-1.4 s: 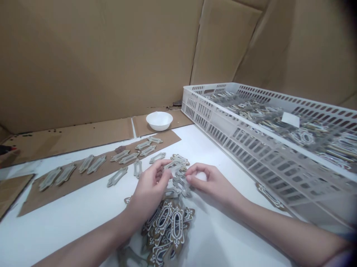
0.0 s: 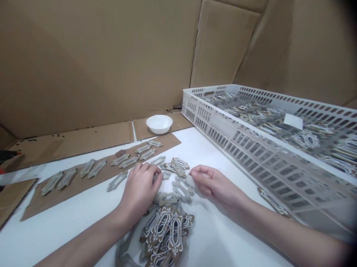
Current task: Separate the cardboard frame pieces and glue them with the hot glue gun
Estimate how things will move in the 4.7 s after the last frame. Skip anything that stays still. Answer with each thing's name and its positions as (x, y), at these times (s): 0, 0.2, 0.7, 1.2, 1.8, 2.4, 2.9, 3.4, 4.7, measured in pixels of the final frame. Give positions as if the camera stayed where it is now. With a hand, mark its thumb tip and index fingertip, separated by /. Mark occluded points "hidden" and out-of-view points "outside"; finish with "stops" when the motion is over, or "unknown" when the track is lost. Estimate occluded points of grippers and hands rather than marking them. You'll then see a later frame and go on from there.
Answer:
left hand: (160, 174)/(161, 175) (158, 173)/(160, 175) (167, 186)/(163, 190) (167, 199)/(164, 200) (167, 198)/(163, 200) (169, 200)/(164, 202) (170, 198)/(164, 200) (171, 194)/(168, 186) (237, 218)/(234, 219)
right hand: (191, 173)/(193, 177) (192, 169)/(191, 176) (196, 168)/(195, 170) (193, 181)/(186, 176) (205, 193)/(197, 193) outside outside outside (270, 174)/(258, 188)

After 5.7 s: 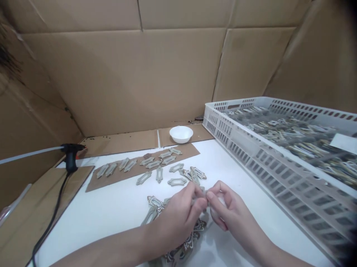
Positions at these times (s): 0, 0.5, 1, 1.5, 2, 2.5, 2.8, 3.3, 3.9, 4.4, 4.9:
grey cardboard frame piece: (203, 194) (177, 168) (163, 143) (163, 146) (160, 140) (161, 145) (160, 145) (135, 167) (115, 180) stops
left hand: (203, 198)/(203, 205) (178, 171)/(176, 177) (162, 147)/(160, 151) (159, 147)/(157, 151) (153, 142)/(153, 146) (153, 146)/(154, 149) (153, 148)/(153, 146) (140, 159)/(136, 166) (113, 179)/(113, 180) (176, 187)/(174, 184) (152, 205)/(160, 197)
right hand: (207, 190)/(213, 201) (197, 167)/(196, 163) (167, 144)/(169, 151) (167, 142)/(169, 148) (168, 137)/(167, 142) (167, 143)/(166, 146) (167, 145)/(165, 148) (164, 153)/(161, 154) (170, 150)/(168, 151) (172, 145)/(170, 142) (164, 150)/(164, 149)

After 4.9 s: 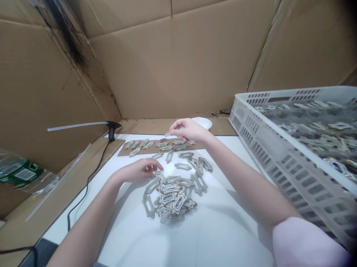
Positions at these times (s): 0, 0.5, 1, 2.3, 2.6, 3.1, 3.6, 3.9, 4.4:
white-patterned cardboard frame piece: (160, 175) (156, 156) (160, 152) (142, 153) (144, 155) (144, 152) (144, 152) (144, 152) hidden
grey cardboard frame piece: (152, 186) (152, 186) (152, 186) (152, 186) (152, 186) (152, 186) (157, 179) (155, 168) (160, 155)
left hand: (155, 175)/(163, 172) (155, 162)/(154, 167) (158, 154)/(161, 158) (140, 153)/(139, 156) (141, 153)/(140, 155) (159, 160)/(159, 165) (153, 184)/(152, 180) (154, 172)/(153, 170) (161, 158)/(160, 155)
right hand: (172, 134)/(172, 133) (163, 145)/(163, 144) (164, 152)/(164, 151) (168, 132)/(172, 137) (169, 131)/(170, 137) (167, 133)/(165, 141) (169, 147)/(166, 145) (166, 148)/(165, 148) (164, 153)/(162, 152)

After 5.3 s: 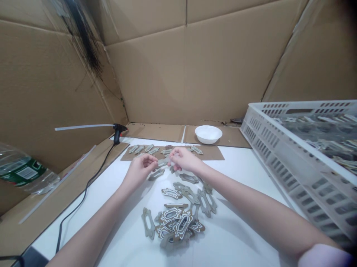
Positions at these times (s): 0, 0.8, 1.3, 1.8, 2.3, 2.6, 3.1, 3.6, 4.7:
grey cardboard frame piece: (162, 162) (152, 159) stops
white-patterned cardboard frame piece: (172, 194) (172, 194) (172, 194) (172, 194) (172, 194) (172, 194) (172, 194) (172, 194) (166, 170)
left hand: (158, 163)/(157, 164) (151, 171)/(153, 174) (154, 173)/(157, 177) (156, 172)/(159, 175) (158, 174)/(157, 174) (157, 174)/(157, 175) (164, 166)/(164, 168) (166, 185)/(162, 180) (163, 170)/(163, 168)
right hand: (171, 159)/(171, 158) (172, 158)/(172, 158) (172, 161)/(171, 162) (170, 163)/(170, 162) (170, 161)/(169, 160) (169, 159)/(170, 158) (168, 163)/(166, 163) (172, 160)/(170, 160) (169, 169)/(167, 168)

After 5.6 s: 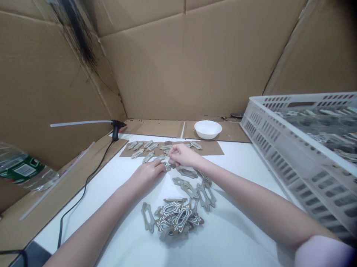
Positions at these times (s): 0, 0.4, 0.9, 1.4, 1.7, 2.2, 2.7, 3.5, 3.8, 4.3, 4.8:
white-patterned cardboard frame piece: (167, 168) (168, 168) (167, 170) (169, 169) (169, 169) (167, 170) (163, 167) (159, 164) (159, 164) hidden hidden
grey cardboard frame piece: hidden hidden hidden hidden hidden hidden hidden (180, 179) (177, 178) (167, 163) (161, 158)
left hand: (163, 171)/(164, 173) (165, 172)/(164, 173) (162, 170)/(163, 172) (165, 172)/(165, 174) (166, 173)/(164, 172) (165, 172)/(163, 175) (161, 170)/(159, 173) (178, 185)/(182, 179) (173, 181)/(177, 177) (164, 165)/(162, 164) (161, 162)/(162, 162)
right hand: (172, 158)/(170, 157) (172, 158)/(169, 157) (174, 162)/(170, 163) (174, 163)/(171, 163) (173, 163)/(170, 163) (173, 163)/(170, 162) (178, 143)/(176, 142) (180, 145)/(176, 143) (178, 152)/(176, 150) (176, 154)/(173, 151) (172, 156)/(170, 152)

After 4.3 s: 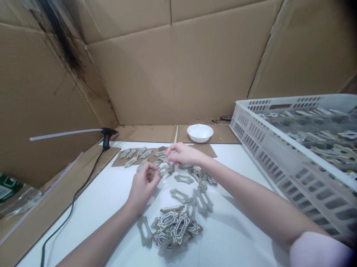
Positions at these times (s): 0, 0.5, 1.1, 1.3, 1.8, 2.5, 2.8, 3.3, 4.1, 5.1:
grey cardboard frame piece: (162, 171) (156, 166) (159, 168) (159, 167) (158, 166) (157, 163) (157, 163) (156, 160) (155, 161) (122, 153)
left hand: (159, 174)/(157, 173) (156, 170)/(157, 170) (158, 170)/(156, 172) (157, 170)/(155, 172) (156, 169)/(155, 173) (156, 171)/(152, 163) (156, 171)/(156, 164) (152, 166)/(152, 162) (148, 165)/(149, 165) (127, 151)/(128, 149)
right hand: (171, 161)/(167, 158) (167, 164)/(165, 159) (162, 168)/(162, 164) (163, 167)/(162, 164) (163, 167)/(162, 167) (164, 165)/(165, 166) (163, 164)/(165, 165) (162, 156)/(167, 155) (162, 159)/(167, 160) (161, 157)/(168, 159)

